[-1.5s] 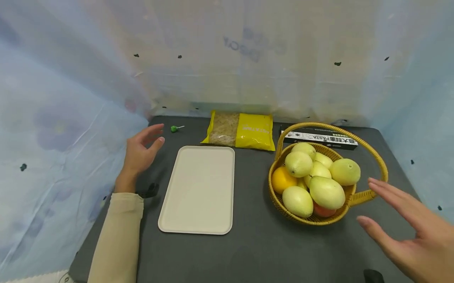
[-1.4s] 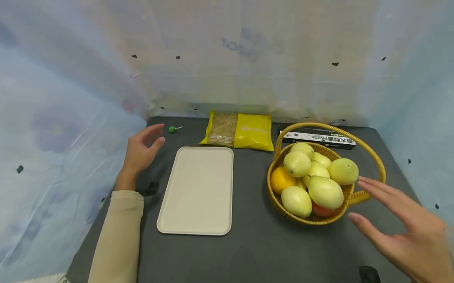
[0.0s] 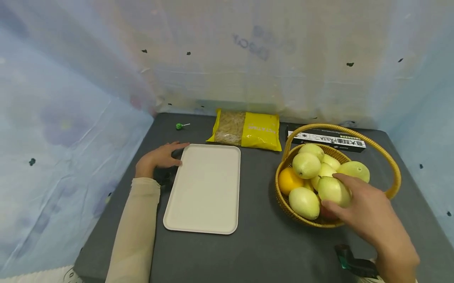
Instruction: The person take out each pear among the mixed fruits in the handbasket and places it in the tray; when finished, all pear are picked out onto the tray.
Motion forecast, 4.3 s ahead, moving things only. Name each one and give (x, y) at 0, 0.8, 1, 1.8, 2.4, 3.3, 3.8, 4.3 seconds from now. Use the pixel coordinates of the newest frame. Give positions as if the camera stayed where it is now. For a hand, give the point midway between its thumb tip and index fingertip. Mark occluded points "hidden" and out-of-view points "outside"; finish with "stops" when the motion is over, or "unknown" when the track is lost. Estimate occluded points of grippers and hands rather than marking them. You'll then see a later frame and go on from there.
pale green pear: (333, 192) (259, 159) (235, 151) (195, 147) stops
right hand: (325, 191) (254, 157) (229, 150) (189, 146) (189, 147) (237, 186) (312, 175) (301, 169)

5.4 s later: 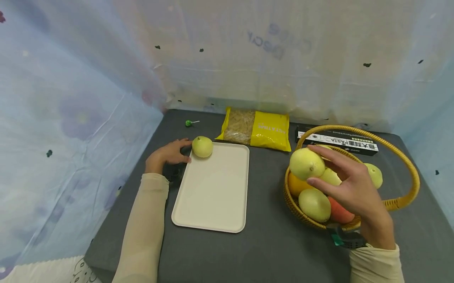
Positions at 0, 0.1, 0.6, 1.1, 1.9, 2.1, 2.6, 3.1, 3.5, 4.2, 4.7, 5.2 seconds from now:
pale green pear: (306, 164) (302, 163) (265, 143) (228, 133) (227, 148) stops
right hand: (309, 168) (304, 164) (266, 141) (228, 130) (224, 142) (223, 142) (224, 151) (274, 186) (314, 209) (312, 198) (309, 203) (307, 203)

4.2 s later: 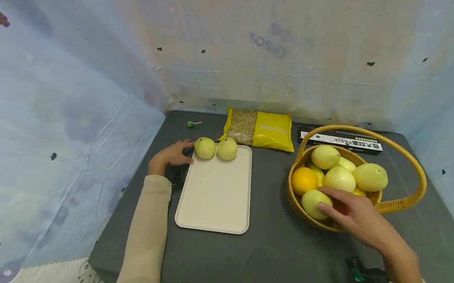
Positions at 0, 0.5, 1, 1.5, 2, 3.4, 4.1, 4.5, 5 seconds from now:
pale green pear: (316, 204) (316, 203) (316, 204) (302, 186) (243, 169) (197, 172) stops
right hand: (315, 198) (313, 204) (311, 203) (299, 186) (239, 171) (197, 171) (302, 183) (341, 183) (338, 174)

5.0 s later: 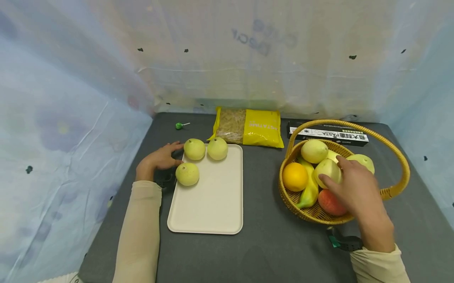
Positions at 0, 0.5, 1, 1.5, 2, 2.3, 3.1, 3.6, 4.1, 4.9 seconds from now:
pale green pear: (327, 174) (322, 172) (311, 168) (259, 168) (225, 168) (216, 169) stops
right hand: (327, 168) (317, 170) (307, 166) (257, 169) (222, 168) (212, 168) (220, 171) (288, 167) (313, 145) (310, 148)

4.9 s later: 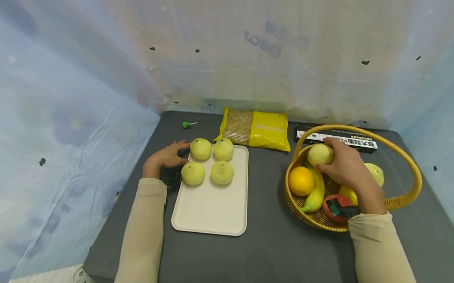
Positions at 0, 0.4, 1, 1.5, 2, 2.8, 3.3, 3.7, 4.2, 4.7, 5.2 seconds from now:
pale green pear: (321, 156) (321, 165) (261, 181) (202, 196) (190, 199) (189, 189) stops
pale green pear: (372, 175) (372, 175) (372, 175) (372, 175) (372, 175) (372, 175) (372, 175) (372, 175) (363, 175) (341, 175) (334, 179)
right hand: (318, 153) (315, 162) (255, 181) (196, 198) (182, 199) (189, 192) (282, 178) (339, 159) (356, 166) (335, 168) (331, 175)

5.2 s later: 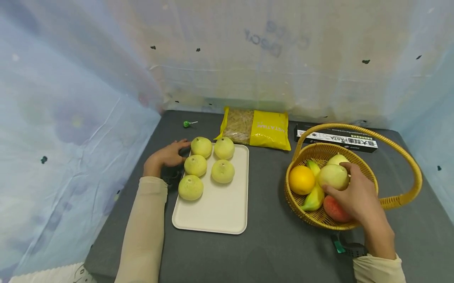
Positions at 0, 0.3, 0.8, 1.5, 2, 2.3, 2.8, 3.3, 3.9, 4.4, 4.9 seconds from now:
pale green pear: (333, 178) (334, 175) (296, 179) (241, 188) (228, 192) (221, 193) (217, 190) stops
pale green pear: (338, 163) (338, 163) (338, 163) (338, 163) (338, 163) (338, 163) (338, 163) (338, 163) (338, 163) (338, 169) (333, 170)
right hand: (331, 174) (330, 171) (293, 178) (236, 188) (222, 192) (216, 194) (213, 191) (242, 188) (321, 147) (336, 160) (327, 166)

